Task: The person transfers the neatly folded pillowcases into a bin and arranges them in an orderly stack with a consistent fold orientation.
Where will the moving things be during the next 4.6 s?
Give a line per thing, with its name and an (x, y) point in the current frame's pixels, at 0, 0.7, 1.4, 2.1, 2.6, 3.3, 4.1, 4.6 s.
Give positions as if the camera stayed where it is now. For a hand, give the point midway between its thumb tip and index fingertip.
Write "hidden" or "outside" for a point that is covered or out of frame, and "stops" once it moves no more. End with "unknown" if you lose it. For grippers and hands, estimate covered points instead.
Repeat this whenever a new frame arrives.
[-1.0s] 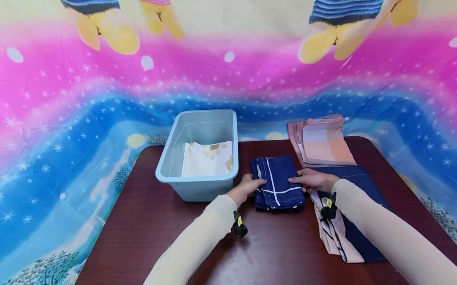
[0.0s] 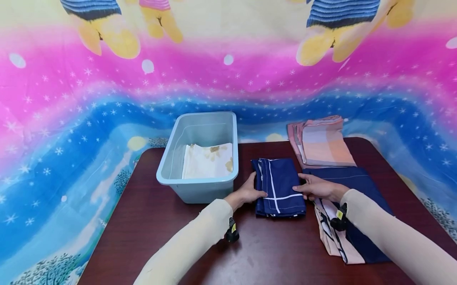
navy pillowcase with white stripes: (278, 187) (279, 187) (282, 184) (287, 179) (290, 175) (289, 169) (280, 160) (267, 158)
left hand: (264, 182) (264, 183) (266, 180) (269, 175) (272, 172) (271, 164) (260, 155) (247, 153)
right hand: (298, 181) (300, 180) (303, 177) (308, 171) (313, 164) (313, 158) (308, 149) (296, 149)

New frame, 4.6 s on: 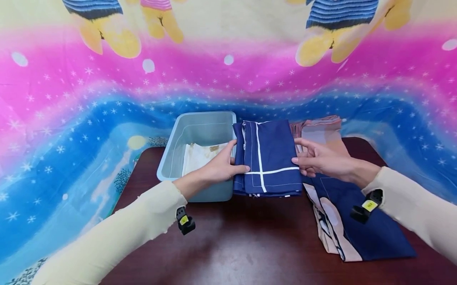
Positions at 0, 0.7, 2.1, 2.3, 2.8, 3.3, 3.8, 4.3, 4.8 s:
navy pillowcase with white stripes: (266, 158) (252, 155) (235, 152) (231, 151) (221, 147) (216, 143) (209, 140) (206, 140) (201, 141)
left hand: (247, 152) (235, 148) (219, 145) (216, 144) (206, 140) (200, 136) (194, 134) (191, 134) (186, 136)
right hand: (295, 148) (276, 148) (259, 143) (256, 142) (247, 139) (241, 135) (234, 133) (230, 133) (225, 134)

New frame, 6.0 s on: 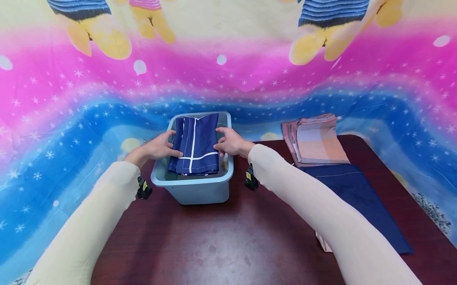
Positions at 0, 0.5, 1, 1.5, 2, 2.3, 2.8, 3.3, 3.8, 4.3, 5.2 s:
navy pillowcase with white stripes: (195, 144) (194, 146) (194, 148) (204, 157) stops
left hand: (181, 142) (182, 144) (183, 146) (186, 147) (187, 148) (187, 147) (184, 144) (190, 145) (202, 154) (210, 158) (226, 163)
right hand: (216, 137) (216, 138) (216, 139) (215, 139) (214, 141) (215, 141) (216, 140) (226, 139) (241, 145) (255, 148) (268, 153)

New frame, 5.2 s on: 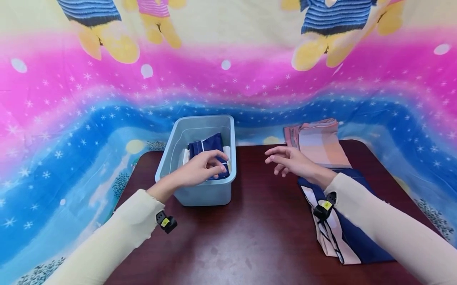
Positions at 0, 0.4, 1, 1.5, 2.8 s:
left hand: (229, 165) (236, 164) (255, 173) (263, 180) (270, 195)
right hand: (271, 156) (276, 157) (287, 158) (300, 161) (334, 169)

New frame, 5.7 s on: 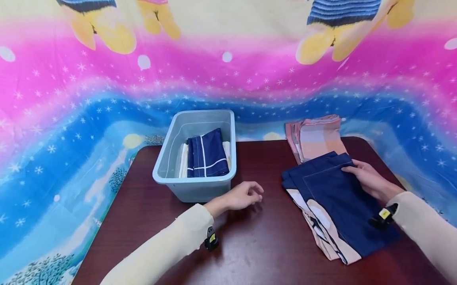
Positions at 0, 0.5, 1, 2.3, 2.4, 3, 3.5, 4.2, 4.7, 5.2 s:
navy pillowcase with peach pattern: (338, 206) (323, 197) (320, 197) (321, 199) (321, 199) (315, 203) stops
left hand: (265, 196) (265, 197) (267, 198) (287, 195) (287, 196) (280, 195) (279, 195) (277, 195) (282, 196) (289, 197)
right hand: (340, 164) (332, 162) (324, 161) (334, 182) (335, 184) (332, 191) stops

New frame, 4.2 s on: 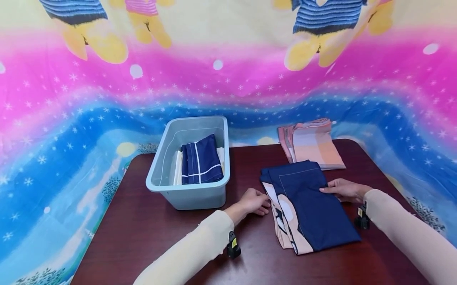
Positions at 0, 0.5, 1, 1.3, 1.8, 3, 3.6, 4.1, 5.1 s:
navy pillowcase with peach pattern: (307, 206) (307, 205) (308, 205) (309, 205) (309, 205) (306, 205) (298, 198) (295, 195) (293, 187)
left hand: (271, 199) (276, 199) (283, 200) (285, 202) (283, 201) (276, 193) (271, 184) (268, 180) (264, 171)
right hand: (323, 194) (322, 194) (323, 194) (323, 194) (323, 194) (323, 191) (316, 183) (313, 178) (314, 170)

